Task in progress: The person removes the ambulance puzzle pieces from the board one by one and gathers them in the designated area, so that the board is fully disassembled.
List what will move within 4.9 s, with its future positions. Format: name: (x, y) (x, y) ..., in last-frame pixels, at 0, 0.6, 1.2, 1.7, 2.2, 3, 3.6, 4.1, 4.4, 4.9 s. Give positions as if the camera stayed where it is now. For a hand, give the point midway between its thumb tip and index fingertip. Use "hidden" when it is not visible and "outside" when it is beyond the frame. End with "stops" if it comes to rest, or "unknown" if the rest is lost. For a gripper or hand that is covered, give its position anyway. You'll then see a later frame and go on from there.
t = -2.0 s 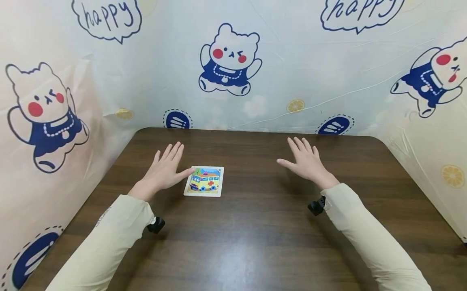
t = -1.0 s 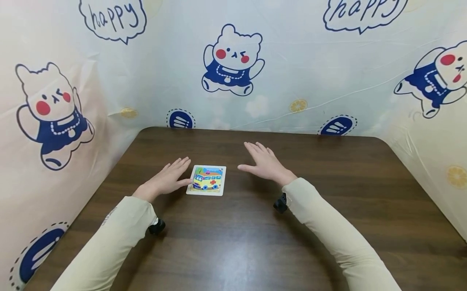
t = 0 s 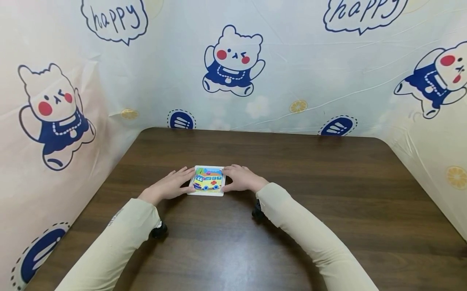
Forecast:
white ambulance puzzle board: (208, 181) (210, 181) (224, 184) (237, 187) (242, 189) stops
green corner puzzle piece: (200, 171) (200, 171) (200, 171) (200, 171) (200, 171) (200, 171) (200, 171) (200, 171) (200, 171) (230, 180)
right hand: (214, 180) (216, 182) (230, 184) (243, 187) (249, 190) (237, 180) (229, 181) stops

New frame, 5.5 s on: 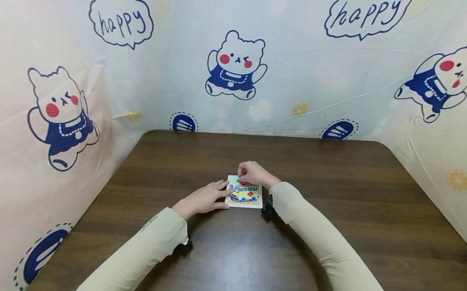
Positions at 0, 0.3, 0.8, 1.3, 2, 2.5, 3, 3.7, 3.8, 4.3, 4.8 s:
green corner puzzle piece: (235, 180) (234, 180) (234, 180) (237, 178) (256, 177) (268, 181) stops
right hand: (232, 179) (230, 179) (230, 179) (234, 177) (252, 177) (265, 180) (266, 182) (266, 179) (265, 177) (257, 174) (244, 177)

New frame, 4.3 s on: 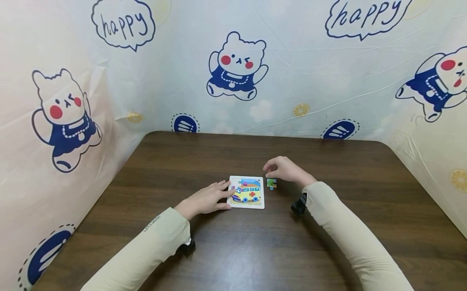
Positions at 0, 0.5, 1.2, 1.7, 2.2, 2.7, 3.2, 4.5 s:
right hand: (258, 174) (246, 177) (236, 184) (234, 186) (233, 187) (234, 185) (238, 183) (242, 180)

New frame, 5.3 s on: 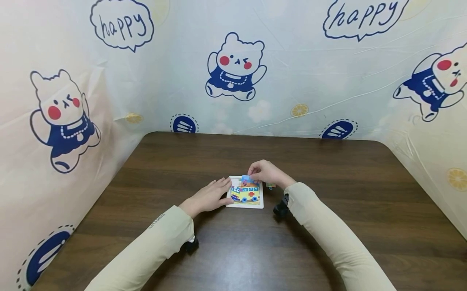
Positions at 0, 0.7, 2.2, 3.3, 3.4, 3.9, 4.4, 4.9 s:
blue and red edge puzzle piece: (247, 179) (263, 175) (285, 183) stops
right hand: (243, 178) (260, 172) (283, 180) (279, 175) (276, 173) (261, 173) (247, 182) (244, 187)

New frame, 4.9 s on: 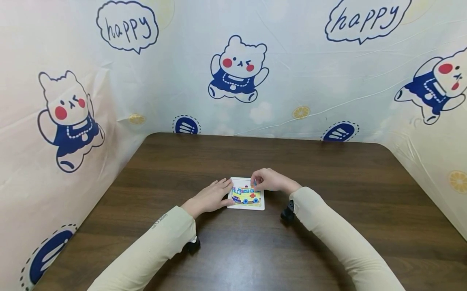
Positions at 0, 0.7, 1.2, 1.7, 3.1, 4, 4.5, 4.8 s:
blue and orange corner puzzle piece: (256, 183) (256, 183) (256, 182) (257, 182) (268, 176) (294, 176) (303, 183) (305, 186)
right hand: (246, 188) (245, 189) (245, 187) (247, 184) (264, 172) (290, 172) (299, 178) (301, 182)

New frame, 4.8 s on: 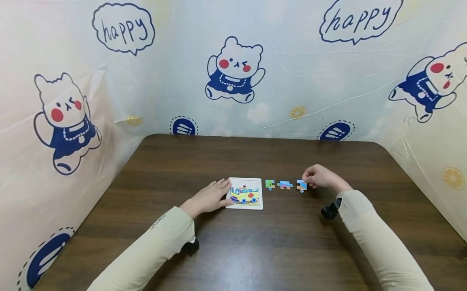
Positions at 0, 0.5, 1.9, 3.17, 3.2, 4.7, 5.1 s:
right hand: (298, 181) (296, 182) (285, 175) (238, 183) (237, 184) (232, 190) (232, 190)

